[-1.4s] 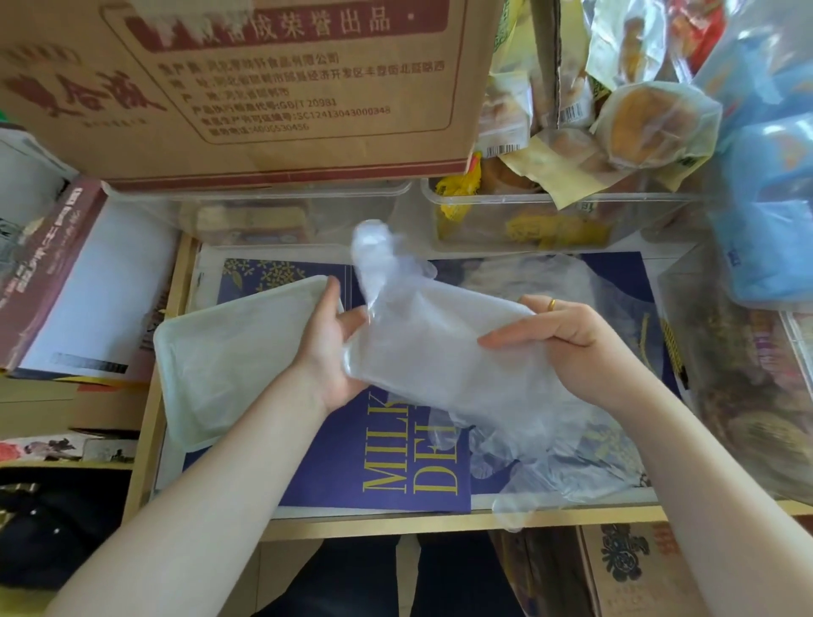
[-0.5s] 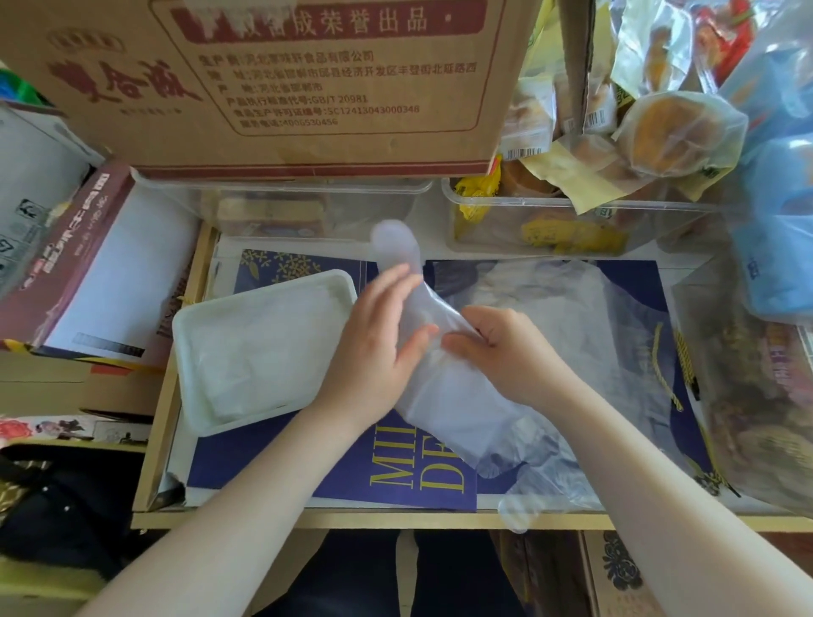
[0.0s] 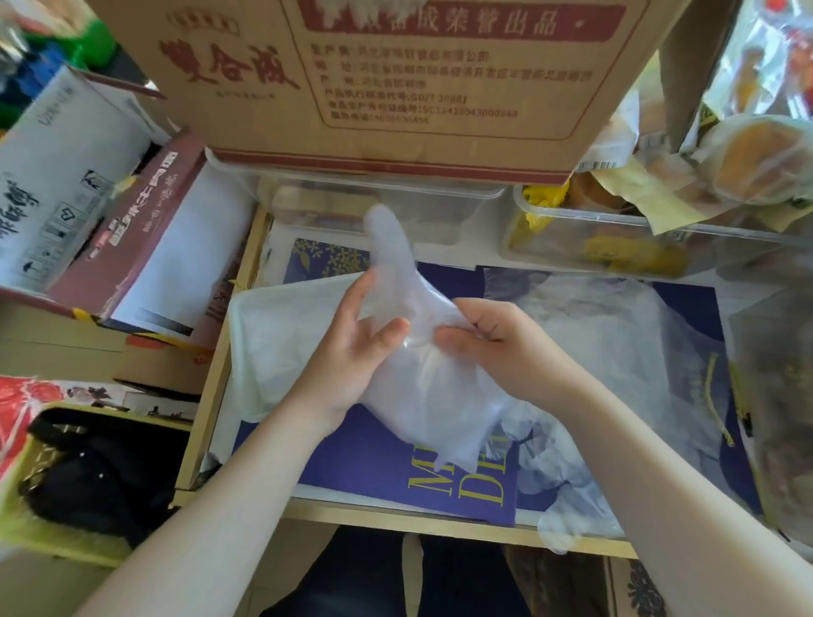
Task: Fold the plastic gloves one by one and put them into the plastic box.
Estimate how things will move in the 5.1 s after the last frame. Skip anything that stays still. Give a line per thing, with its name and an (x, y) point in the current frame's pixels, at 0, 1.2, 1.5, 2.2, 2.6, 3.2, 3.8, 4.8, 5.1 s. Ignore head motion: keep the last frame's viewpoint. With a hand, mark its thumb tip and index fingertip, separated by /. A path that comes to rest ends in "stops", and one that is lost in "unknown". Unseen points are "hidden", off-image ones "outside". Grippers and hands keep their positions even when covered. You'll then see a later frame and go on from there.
translucent plastic glove: (426, 363) (335, 364) (331, 360) (321, 335) (320, 341) (299, 329) stops
pale green plastic box: (299, 346) (299, 346) (299, 346) (299, 346) (299, 346) (310, 331) stops
translucent plastic glove: hidden hidden hidden hidden hidden hidden (576, 403) (552, 409) (532, 434)
left hand: (422, 321)/(389, 267) (309, 297)/(320, 311) (270, 311)/(258, 306) (287, 393)/(290, 325) (272, 397)/(275, 341) (413, 332)/(410, 322) (559, 342)/(538, 303) (518, 427)/(515, 418) (512, 353)/(528, 365)
right hand: (433, 332)/(457, 350) (352, 330)/(352, 333) (377, 312)/(368, 300) (355, 340)/(349, 292) (373, 358)/(357, 337) (504, 341)/(503, 329) (609, 371)/(606, 378) (610, 367)/(617, 372) (578, 385)/(580, 387)

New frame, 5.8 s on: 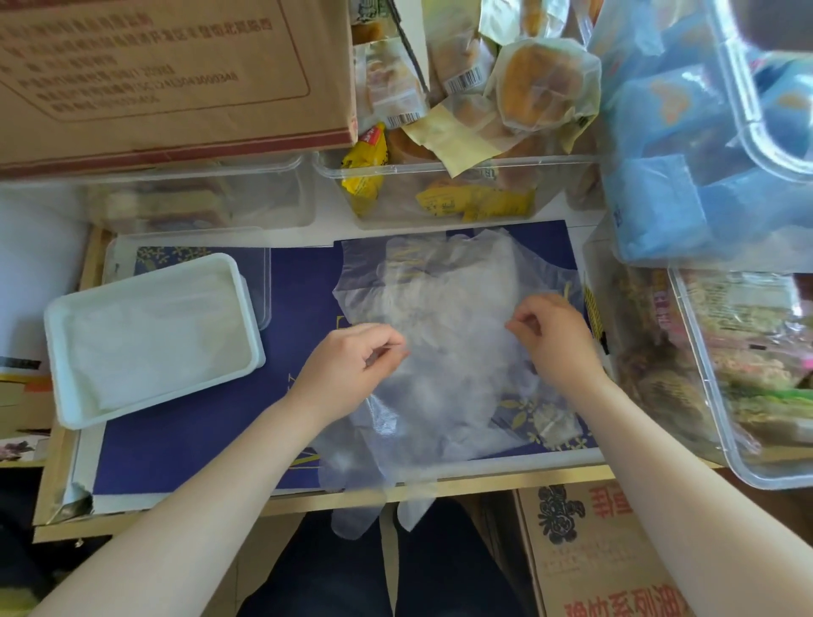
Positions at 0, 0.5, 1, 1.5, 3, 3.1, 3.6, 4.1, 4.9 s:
translucent plastic glove: (394, 420) (404, 427) (398, 374) (356, 268) (410, 350) (385, 350) (339, 363) (317, 403) (373, 440)
translucent plastic glove: (464, 337) (505, 358) (465, 352) (614, 239) (422, 360) (394, 359) (328, 367) hidden hidden
left hand: (407, 344)/(401, 359) (468, 306)/(478, 301) (382, 213)/(405, 226) (257, 164)/(304, 170) (336, 277)/(377, 306) (314, 269)/(357, 314) (275, 305)/(280, 326) (288, 320)/(294, 338) (370, 379)/(373, 386)
right hand: (509, 320)/(514, 324) (504, 252)/(504, 260) (546, 182)/(546, 223) (633, 130)/(651, 181) (433, 295)/(436, 277) (429, 310)/(431, 313) (377, 365)/(373, 344) (474, 343)/(481, 340) (484, 400)/(481, 400)

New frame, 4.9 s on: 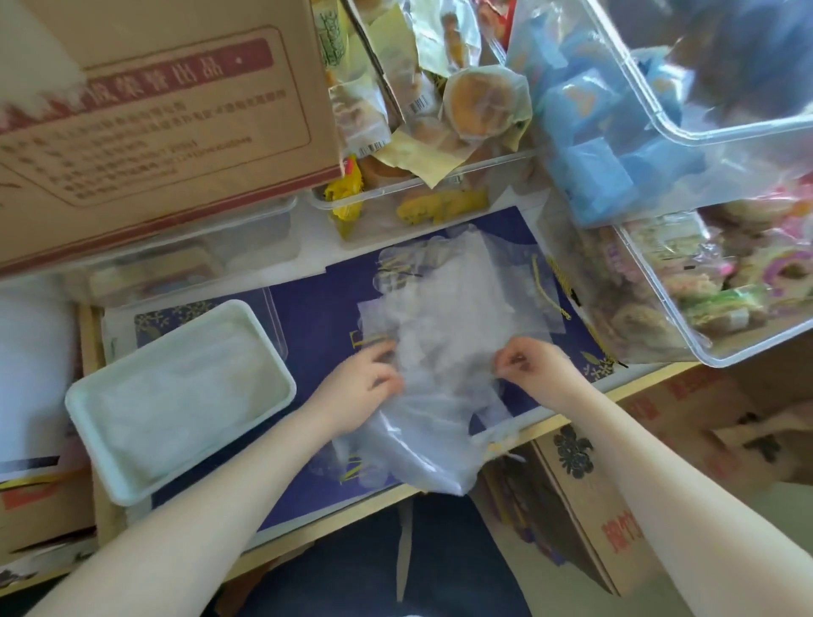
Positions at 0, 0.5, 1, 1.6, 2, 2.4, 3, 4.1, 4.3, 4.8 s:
translucent plastic glove: (413, 433) (403, 461) (344, 322) (364, 299) (359, 343) (362, 335) (406, 379) (409, 352) (409, 346) (411, 344)
translucent plastic glove: (457, 324) (436, 333) (479, 287) (375, 258) (373, 310) (361, 323) (411, 370) (419, 344) stops
left hand: (399, 378)/(401, 384) (393, 398)/(392, 406) (292, 266)/(312, 285) (359, 288)/(381, 297) (350, 277)/(375, 278) (337, 292)/(357, 317) (355, 309)/(380, 324) (372, 350)/(386, 320) (365, 326)/(375, 324) (377, 388)/(379, 377)
right hand: (498, 369)/(498, 368) (431, 316)/(445, 318) (536, 227)/(530, 248) (349, 271)/(360, 315) (369, 314)/(354, 312) (414, 299)/(397, 272) (449, 338)/(438, 340) (421, 306)/(421, 303) (431, 316)/(424, 311) (444, 318)/(439, 317)

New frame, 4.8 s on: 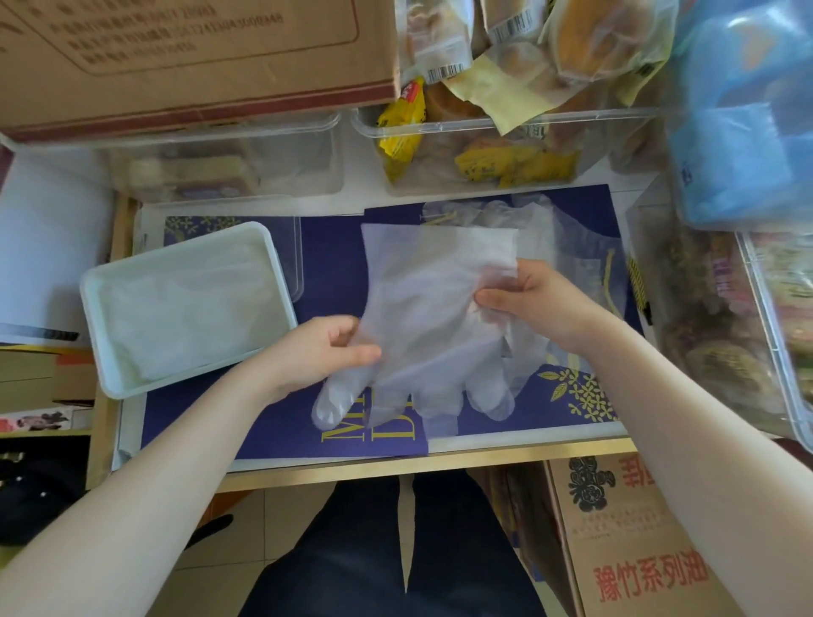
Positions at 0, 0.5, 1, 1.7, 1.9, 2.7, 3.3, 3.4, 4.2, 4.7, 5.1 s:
translucent plastic glove: (429, 318) (381, 327) (413, 383) (422, 408) (415, 386) (474, 331) (470, 330) (454, 355) (440, 337) (426, 317) (415, 332)
translucent plastic glove: hidden (506, 291) (491, 297) (489, 342) (487, 336) (500, 275) (486, 314) (476, 340) (454, 336) (433, 316) (419, 331)
left hand: (380, 355)/(386, 343) (346, 288)/(356, 297) (432, 320)/(417, 339) (448, 344)/(421, 353) (423, 309)/(420, 309) (468, 284)/(505, 274) (435, 297)/(454, 290) (419, 308)/(436, 296) (406, 311)/(429, 305) (378, 246)/(391, 249) (376, 309)/(375, 317)
right hand: (476, 298)/(469, 295) (491, 341)/(493, 335) (534, 290)/(542, 294) (513, 306)/(515, 307) (538, 286)/(547, 290) (513, 230)/(520, 247) (514, 254)/(541, 201) (505, 258)/(541, 243) (484, 260)/(483, 281) (478, 309)/(473, 313) (499, 321)/(502, 320)

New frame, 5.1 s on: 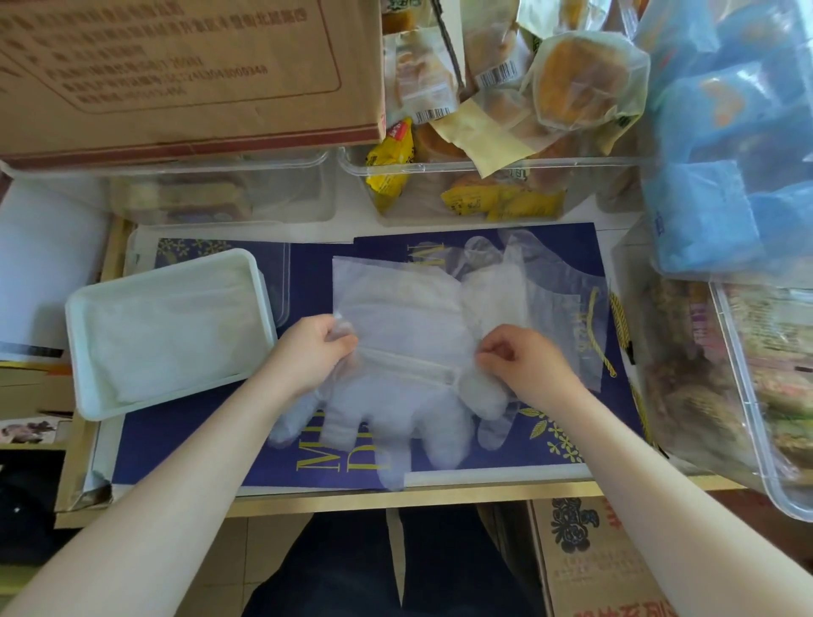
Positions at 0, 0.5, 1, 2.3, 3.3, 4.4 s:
translucent plastic glove: (396, 363) (398, 359) (363, 329) (294, 313) (344, 324) (347, 381)
translucent plastic glove: (498, 305) (499, 324) (522, 294) (319, 417) (295, 364) (294, 431)
left hand: (358, 338)/(357, 346) (370, 298)/(355, 313) (324, 248)/(321, 271) (291, 231)/(308, 233) (331, 276)/(366, 255) (329, 287)/(353, 298)
right hand: (481, 355)/(484, 353) (511, 322)/(525, 333) (541, 314)/(534, 311) (404, 229)/(405, 259) (378, 266)/(354, 318) (405, 307)/(410, 312)

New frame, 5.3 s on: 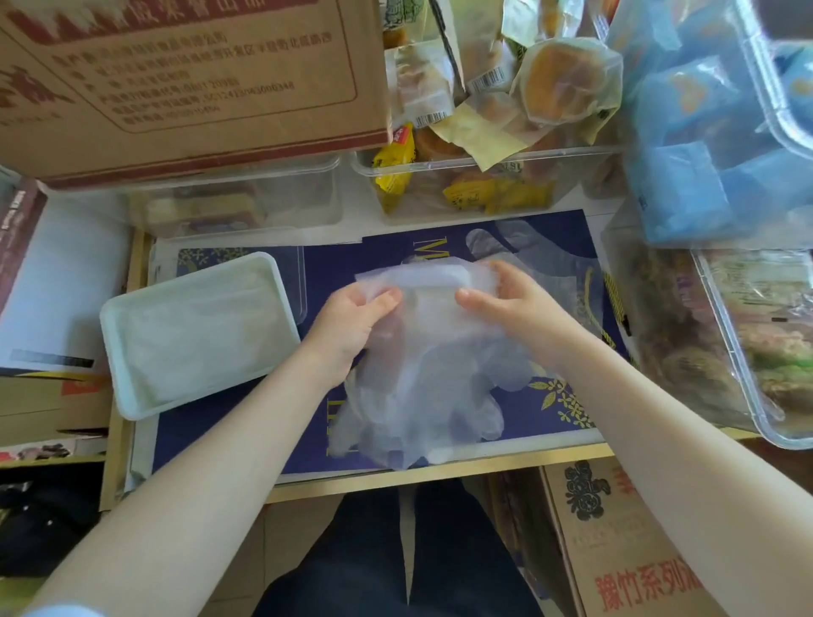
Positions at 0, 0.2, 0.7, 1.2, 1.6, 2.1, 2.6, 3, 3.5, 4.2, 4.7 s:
translucent plastic glove: (419, 363) (405, 359) (402, 348) (415, 405) (414, 411) (372, 346) (356, 268) (404, 224) (399, 323) (404, 328) (387, 342)
translucent plastic glove: (426, 363) (409, 359) hidden hidden hidden hidden hidden hidden hidden hidden hidden
translucent plastic glove: hidden (516, 299) (516, 299) (479, 298) (475, 302) (519, 267) (451, 290) (418, 315) (382, 324) (387, 324) (381, 337)
left hand: (396, 294)/(408, 286) (378, 287)/(380, 281) (357, 297)/(356, 307) (413, 353)/(406, 341) (402, 350)/(402, 335) (367, 269)/(365, 289) (328, 196)/(332, 215) (370, 254)/(368, 268) (382, 271)/(409, 271) (365, 304)/(384, 296) (346, 292)/(356, 288)
right hand: (449, 292)/(458, 279) (451, 339)/(450, 335) (514, 332)/(521, 315) (508, 321)/(524, 298) (521, 299)/(522, 304) (581, 220)/(566, 204) (510, 227)/(508, 257) (474, 261)/(463, 263) (455, 251)/(452, 256) (437, 305)/(426, 310) (513, 325)/(535, 316)

